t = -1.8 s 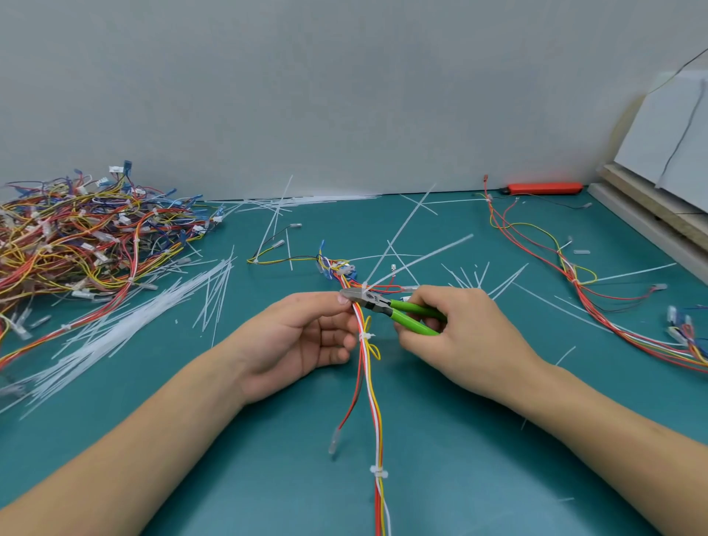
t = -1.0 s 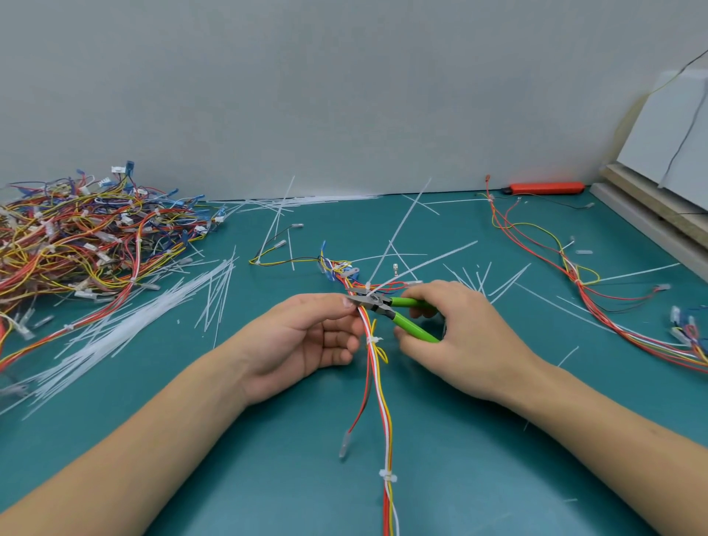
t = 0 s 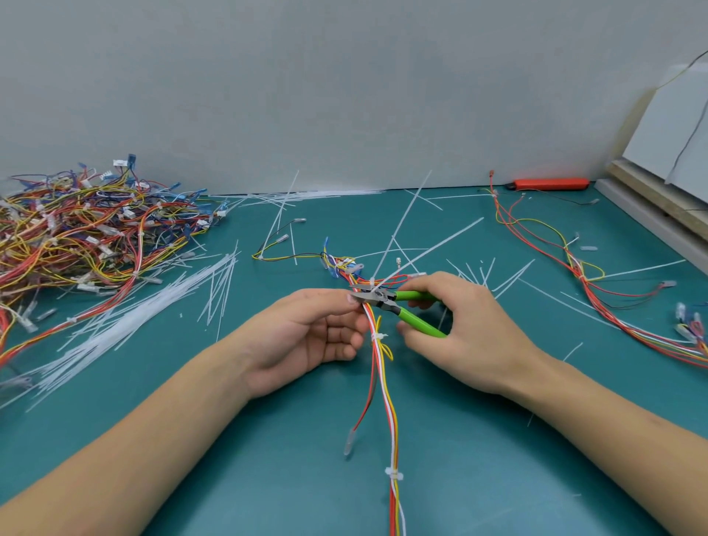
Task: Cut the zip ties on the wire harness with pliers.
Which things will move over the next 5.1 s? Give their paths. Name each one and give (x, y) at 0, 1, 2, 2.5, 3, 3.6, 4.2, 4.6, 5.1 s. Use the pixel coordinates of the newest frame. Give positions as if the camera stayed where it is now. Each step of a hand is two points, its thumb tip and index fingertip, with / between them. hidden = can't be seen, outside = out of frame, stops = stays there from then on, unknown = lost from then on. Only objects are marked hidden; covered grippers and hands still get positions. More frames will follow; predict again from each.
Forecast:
right hand: (403, 328)/(397, 296) (391, 329)/(396, 302) (396, 329)/(392, 298) (392, 324)/(420, 326) (393, 331)/(392, 302) (402, 323)/(416, 325) (398, 334)/(404, 322) (400, 330)/(412, 328) (398, 335)/(395, 313)

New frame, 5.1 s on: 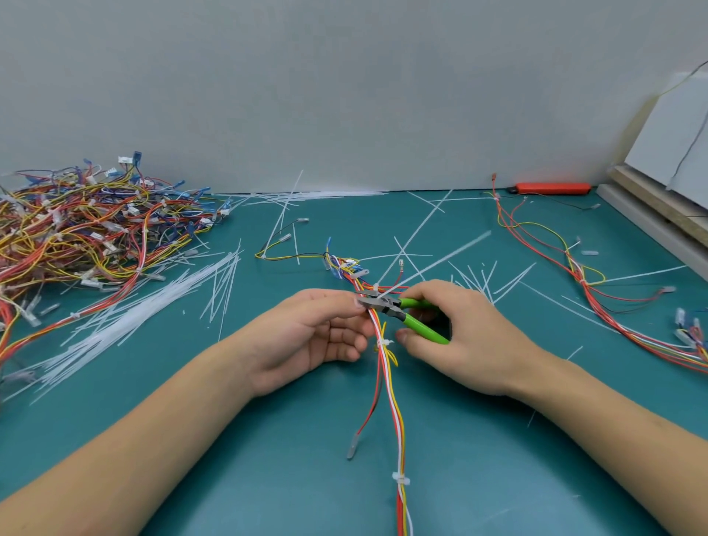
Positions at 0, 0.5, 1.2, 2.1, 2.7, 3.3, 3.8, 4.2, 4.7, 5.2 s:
right hand: (399, 335)/(397, 314) (400, 331)/(399, 315) (401, 332)/(393, 301) (400, 333)/(397, 314) (403, 331)/(419, 334) (399, 332)/(398, 309) (402, 330)/(416, 332) (399, 331)/(398, 315) (402, 330)/(406, 324) (399, 332)/(396, 309)

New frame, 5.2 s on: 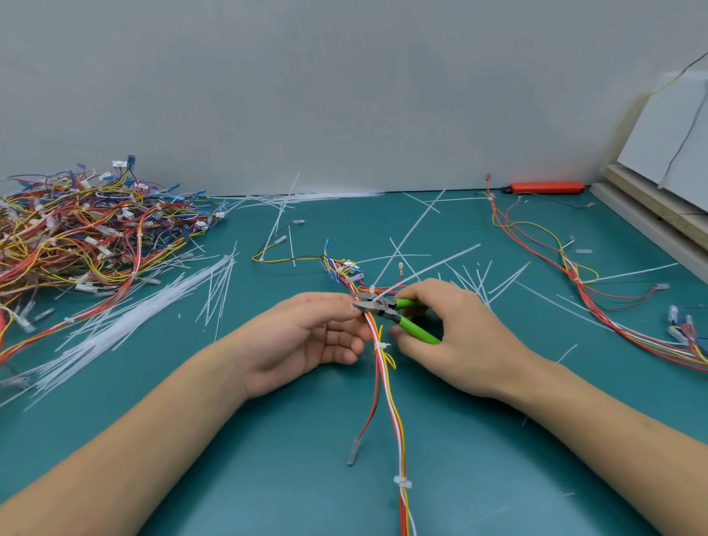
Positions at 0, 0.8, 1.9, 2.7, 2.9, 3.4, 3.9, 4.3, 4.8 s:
right hand: (395, 333)/(391, 310) (388, 326)/(403, 323) (389, 327)/(401, 324) (392, 327)/(411, 332) (391, 330)/(401, 326) (393, 334)/(390, 312) (393, 331)/(416, 335) (394, 332)/(390, 310) (397, 331)/(419, 337)

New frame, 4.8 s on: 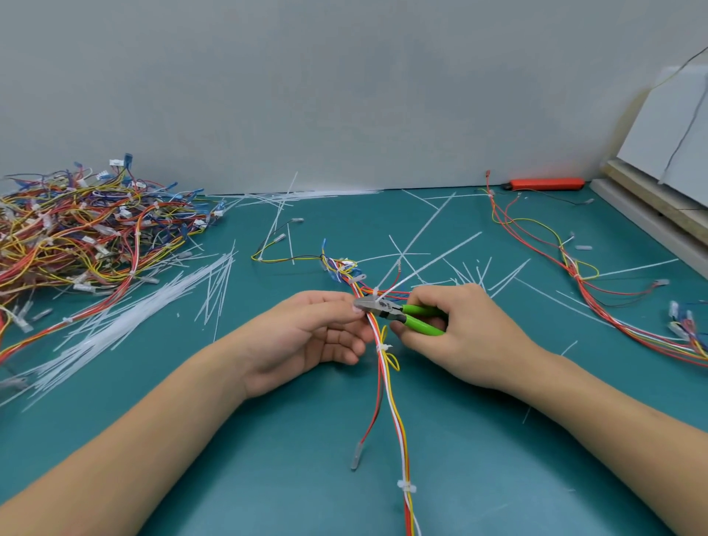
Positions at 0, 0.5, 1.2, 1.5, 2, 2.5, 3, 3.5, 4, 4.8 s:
right hand: (397, 328)/(419, 335) (395, 331)/(386, 302) (390, 333)/(385, 304) (390, 330)/(385, 303) (395, 329)/(402, 322) (398, 329)/(389, 295) (397, 327)/(410, 327) (396, 329)/(386, 298) (393, 327)/(412, 330) (388, 328)/(390, 304)

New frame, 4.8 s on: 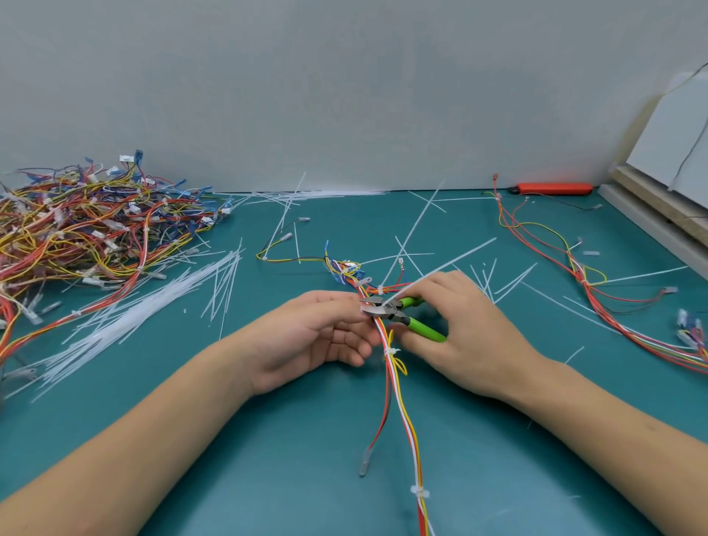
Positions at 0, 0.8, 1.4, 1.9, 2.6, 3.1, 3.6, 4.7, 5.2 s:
right hand: (394, 329)/(395, 305) (397, 329)/(397, 307) (403, 327)/(425, 337) (400, 329)/(400, 308) (405, 327)/(423, 332) (402, 329)/(394, 302) (413, 333)/(429, 335) (411, 326)/(434, 330) (399, 327)/(396, 301)

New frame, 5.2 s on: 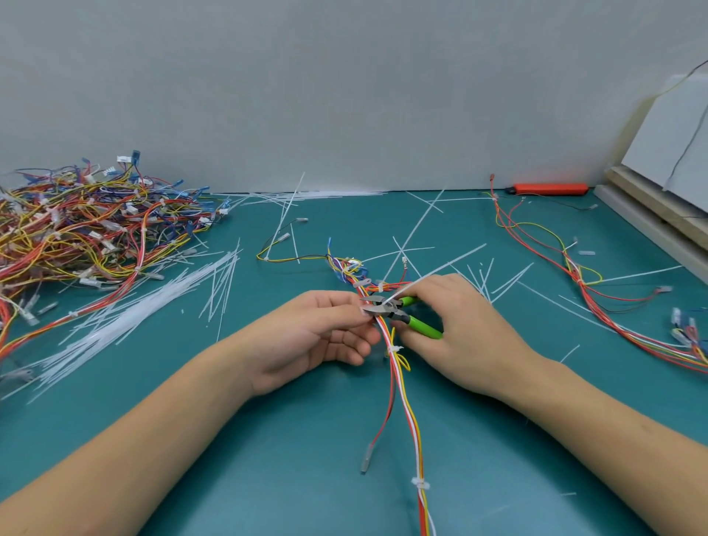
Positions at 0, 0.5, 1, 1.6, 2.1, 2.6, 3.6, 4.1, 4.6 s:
right hand: (397, 326)/(394, 301) (399, 325)/(411, 326) (398, 327)/(397, 313) (403, 329)/(424, 334) (398, 330)/(394, 310) (398, 330)/(392, 310) (397, 326)/(388, 304) (405, 329)/(428, 333) (394, 327)/(389, 307)

